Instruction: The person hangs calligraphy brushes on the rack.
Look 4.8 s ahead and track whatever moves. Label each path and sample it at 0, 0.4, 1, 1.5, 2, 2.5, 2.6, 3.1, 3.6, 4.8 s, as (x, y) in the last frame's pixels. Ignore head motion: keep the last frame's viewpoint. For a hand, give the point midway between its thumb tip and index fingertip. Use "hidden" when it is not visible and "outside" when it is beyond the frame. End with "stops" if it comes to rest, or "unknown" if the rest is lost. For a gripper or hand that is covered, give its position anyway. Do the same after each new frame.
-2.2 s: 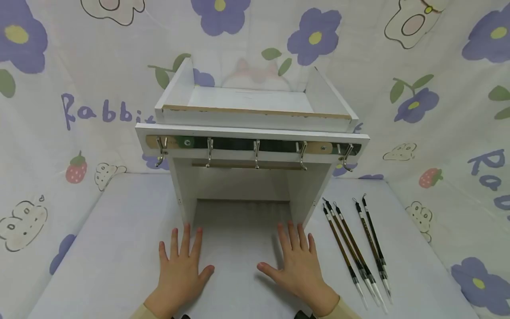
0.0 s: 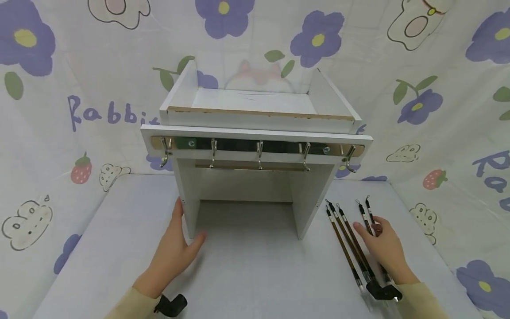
black calligraphy brush: (378, 237) (378, 237) (378, 237) (378, 237) (377, 235) (376, 233) (375, 233) (377, 230) (390, 221) (369, 222)
left hand: (203, 209) (204, 197) (201, 194) stops
right hand: (360, 215) (375, 216) (376, 220) (373, 221) (373, 222) (371, 222) (370, 223) (371, 224) (380, 206) (362, 209)

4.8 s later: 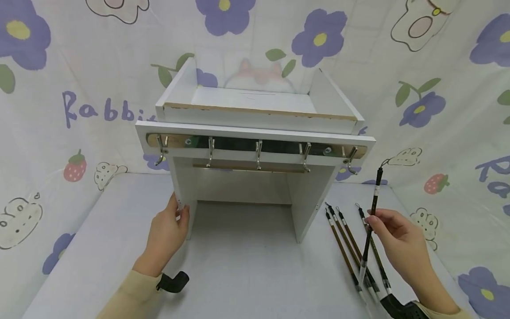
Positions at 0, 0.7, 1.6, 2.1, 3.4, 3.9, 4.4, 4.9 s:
black calligraphy brush: (371, 226) (357, 229) (355, 227) (353, 227) (359, 227) (372, 226) (376, 224) (374, 221)
right hand: (363, 213) (351, 217) (347, 216) (346, 218) (352, 215) (362, 211) (365, 209) (364, 207)

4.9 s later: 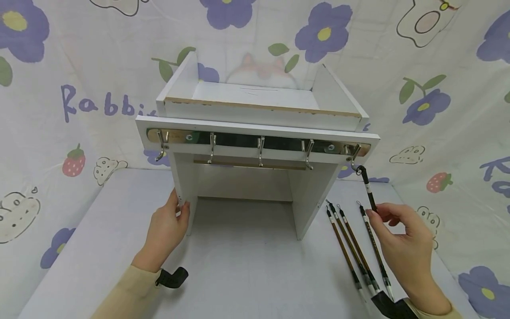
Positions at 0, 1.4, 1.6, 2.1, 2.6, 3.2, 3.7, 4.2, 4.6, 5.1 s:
black calligraphy brush: (376, 220) (344, 215) (339, 213) (337, 211) (337, 211) (329, 208) stops
right hand: (366, 205) (338, 211) (333, 211) (330, 210) (331, 210) (337, 209) (352, 211) (361, 216) (364, 217) (364, 212)

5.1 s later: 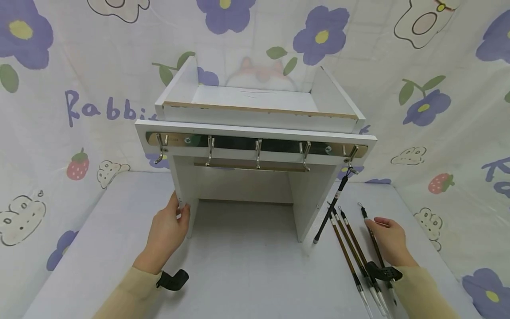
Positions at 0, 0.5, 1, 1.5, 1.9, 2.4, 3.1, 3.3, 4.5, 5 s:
dark brown calligraphy brush: (377, 249) (376, 248) (375, 248) (382, 242) (386, 231) (378, 230) (351, 225) (338, 224) (325, 225) (330, 224)
right hand: (365, 214) (363, 213) (360, 217) (368, 204) (379, 192) (377, 192) (349, 195) (332, 197) (314, 193) (316, 191)

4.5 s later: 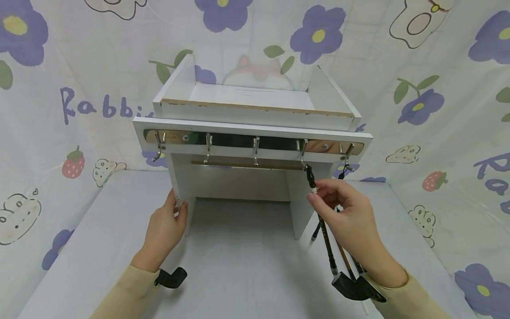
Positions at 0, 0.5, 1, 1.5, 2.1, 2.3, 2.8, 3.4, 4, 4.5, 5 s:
dark brown calligraphy brush: (322, 222) (327, 221) (326, 223) (300, 222) (285, 210) stops
right hand: (311, 190) (313, 189) (313, 191) (299, 196) (289, 190) (289, 191) (299, 189) (331, 201) (343, 208) (346, 210) (345, 218)

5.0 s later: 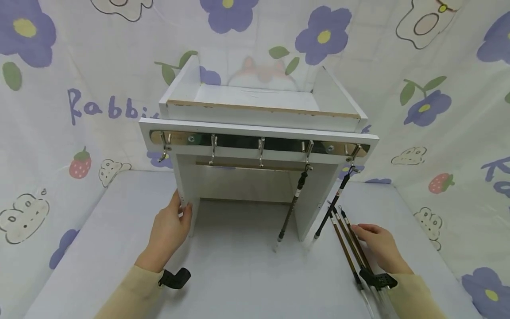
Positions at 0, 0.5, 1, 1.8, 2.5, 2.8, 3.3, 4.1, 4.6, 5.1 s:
reddish-brown calligraphy brush: (359, 248) (360, 249) (360, 249) (364, 247) (375, 233) (372, 229) (365, 220) (358, 220) (343, 222) (320, 223)
right hand: (349, 220) (348, 222) (347, 224) (350, 222) (364, 202) (366, 199) (364, 196) (357, 197) (341, 200) (318, 202)

